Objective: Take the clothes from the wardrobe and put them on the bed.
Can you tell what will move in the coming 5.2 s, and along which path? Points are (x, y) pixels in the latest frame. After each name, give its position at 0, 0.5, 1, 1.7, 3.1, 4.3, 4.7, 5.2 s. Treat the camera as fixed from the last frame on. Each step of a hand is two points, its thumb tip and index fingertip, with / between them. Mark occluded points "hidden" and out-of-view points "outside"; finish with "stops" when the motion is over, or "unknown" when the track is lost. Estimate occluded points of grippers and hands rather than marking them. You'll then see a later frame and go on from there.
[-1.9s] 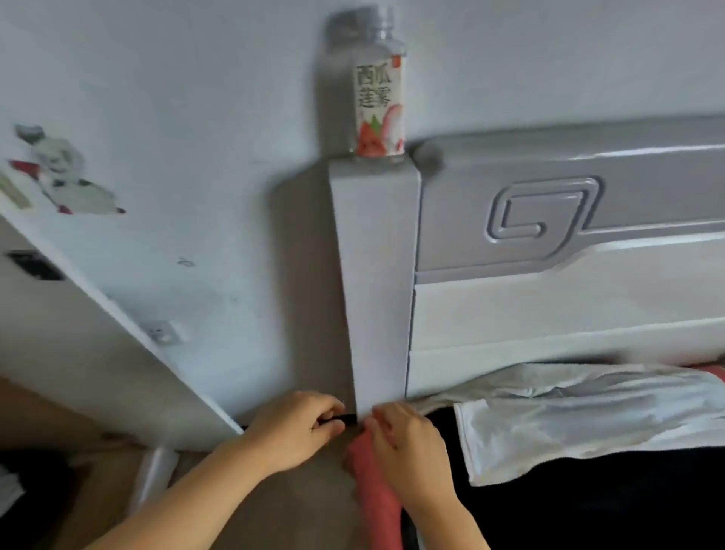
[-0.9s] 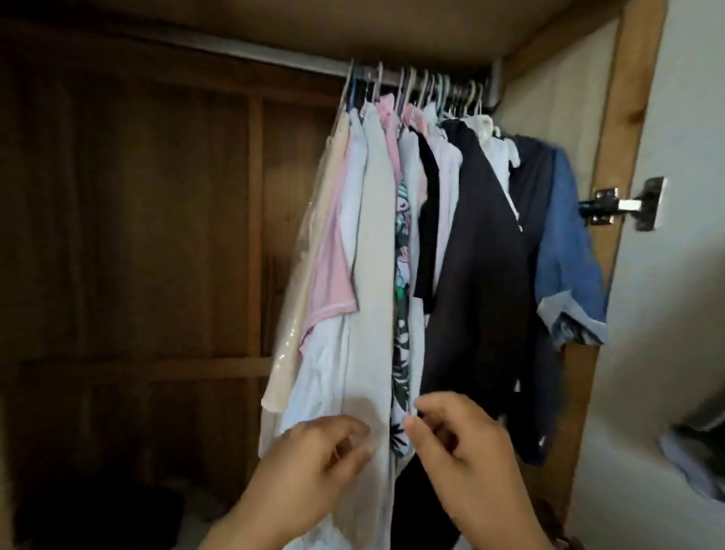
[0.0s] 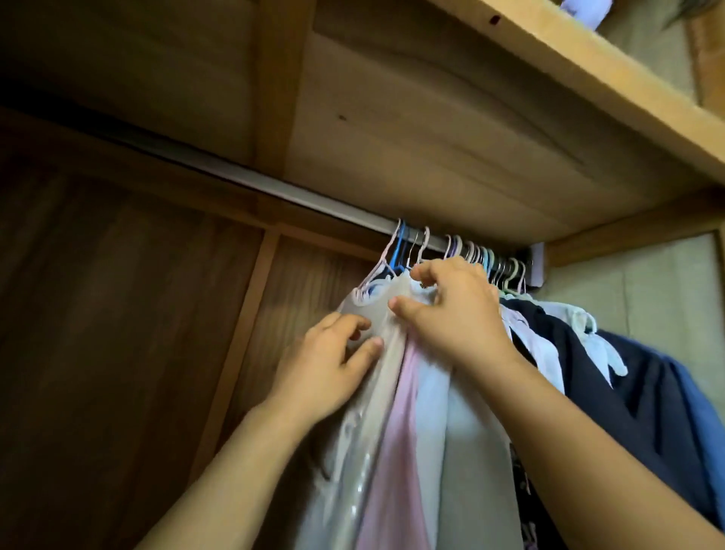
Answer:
beige dress on pink hanger: (360, 431) (374, 360) (371, 357) (327, 496) hidden hidden hidden hidden
left hand: (380, 338)/(373, 326) (359, 302)/(359, 297) (358, 302)/(355, 296) (296, 347)/(279, 363) unknown
right hand: (388, 295)/(405, 274) (399, 275)/(410, 276) (413, 259)/(422, 266) (453, 403)/(470, 426) unknown

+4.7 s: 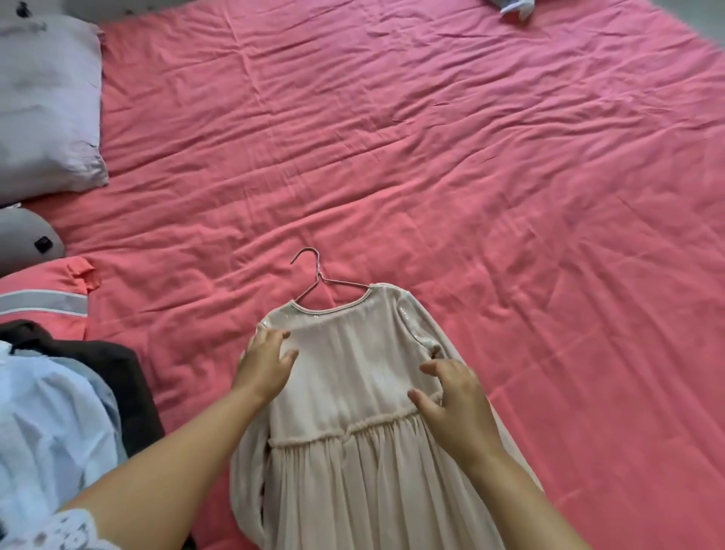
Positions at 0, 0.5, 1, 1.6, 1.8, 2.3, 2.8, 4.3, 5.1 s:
left hand: (293, 349)/(286, 333) (273, 431)/(277, 408) outside unknown
right hand: (411, 384)/(418, 361) (362, 457)/(368, 455) outside unknown

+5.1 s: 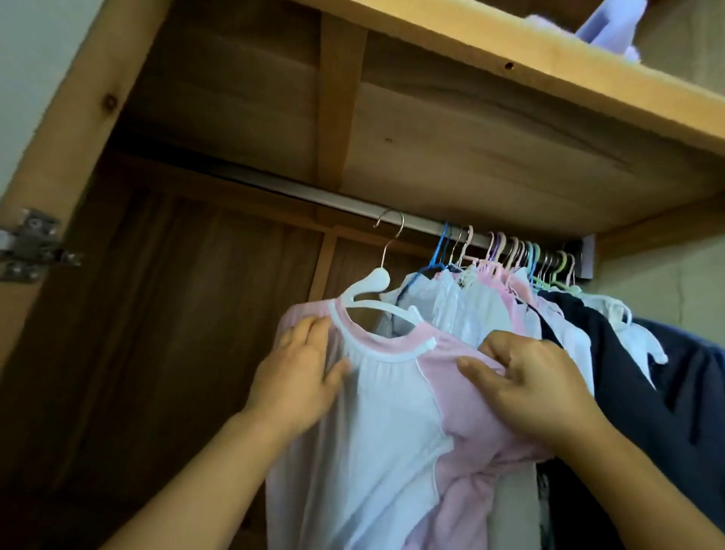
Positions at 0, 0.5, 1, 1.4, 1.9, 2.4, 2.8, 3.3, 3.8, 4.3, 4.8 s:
white top with pink sleeves on white hanger: (391, 437) outside hidden hidden hidden hidden hidden hidden hidden hidden hidden
left hand: (349, 346)/(333, 302) outside unknown
right hand: (454, 355)/(500, 375) outside unknown

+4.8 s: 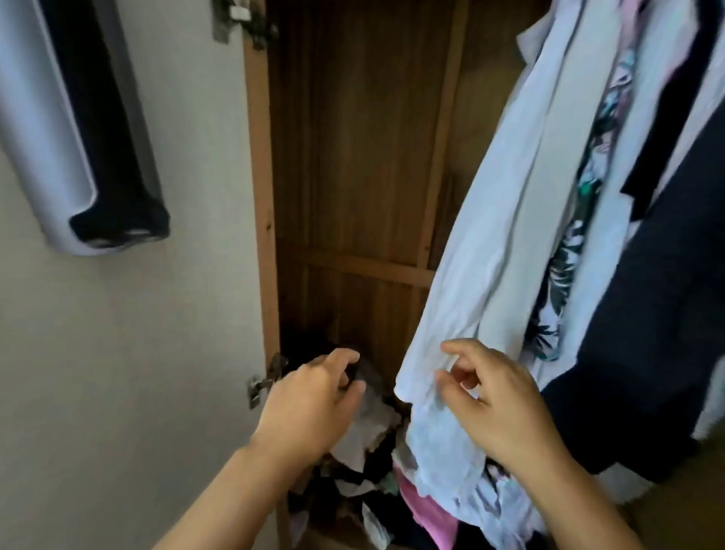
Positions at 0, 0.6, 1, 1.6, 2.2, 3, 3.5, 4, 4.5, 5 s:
white collared shirt on blue hanger: (481, 238) (481, 238) (544, 144) (551, 116) (485, 244) (357, 471) outside hidden hidden hidden
left hand: (367, 373)/(365, 339) (481, 114)/(476, 96) (505, 71)/(500, 52) (495, 72)/(489, 55) (417, 121)/(405, 97) (189, 409)/(210, 399) unknown
right hand: (433, 373)/(436, 351) (534, 37)/(555, 10) (565, 22)/outside outside (557, 134)/(565, 150) (413, 345)/(411, 346) outside unknown

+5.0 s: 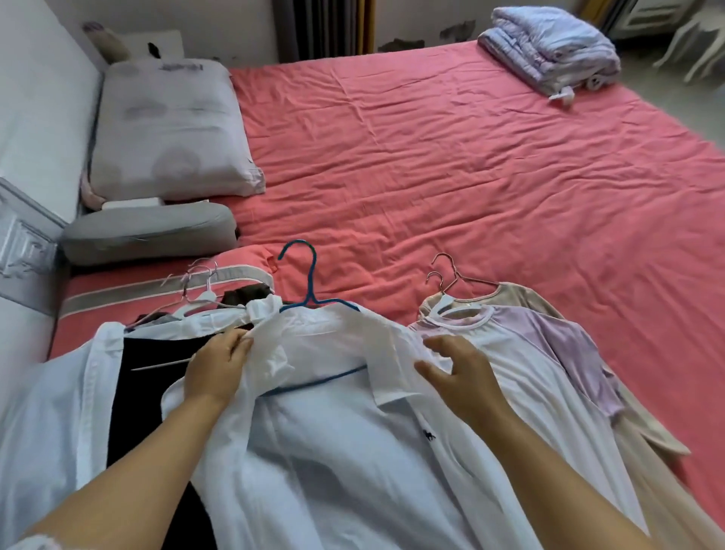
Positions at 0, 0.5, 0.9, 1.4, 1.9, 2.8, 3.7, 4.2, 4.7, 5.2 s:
white collared shirt on blue hanger: (346, 442) (226, 396) stops
left hand: (250, 338)/(247, 337) (318, 377)/(312, 358) outside/(563, 544) unknown
right hand: (417, 361)/(421, 341) (469, 412)/(471, 397) outside unknown

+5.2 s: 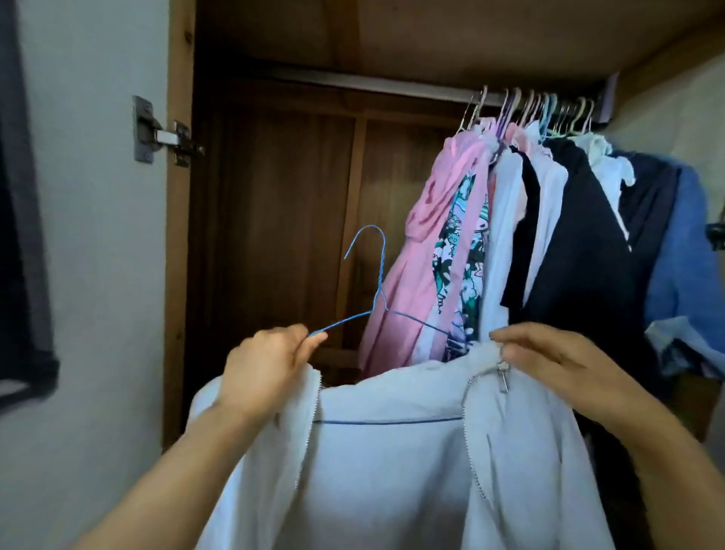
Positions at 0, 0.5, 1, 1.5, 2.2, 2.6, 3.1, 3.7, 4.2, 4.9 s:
cream zip jacket on wire hanger: (397, 465) outside hidden hidden hidden hidden hidden hidden hidden hidden
left hand: (322, 329)/(294, 355) outside unknown
right hand: (497, 353)/(486, 342) outside unknown

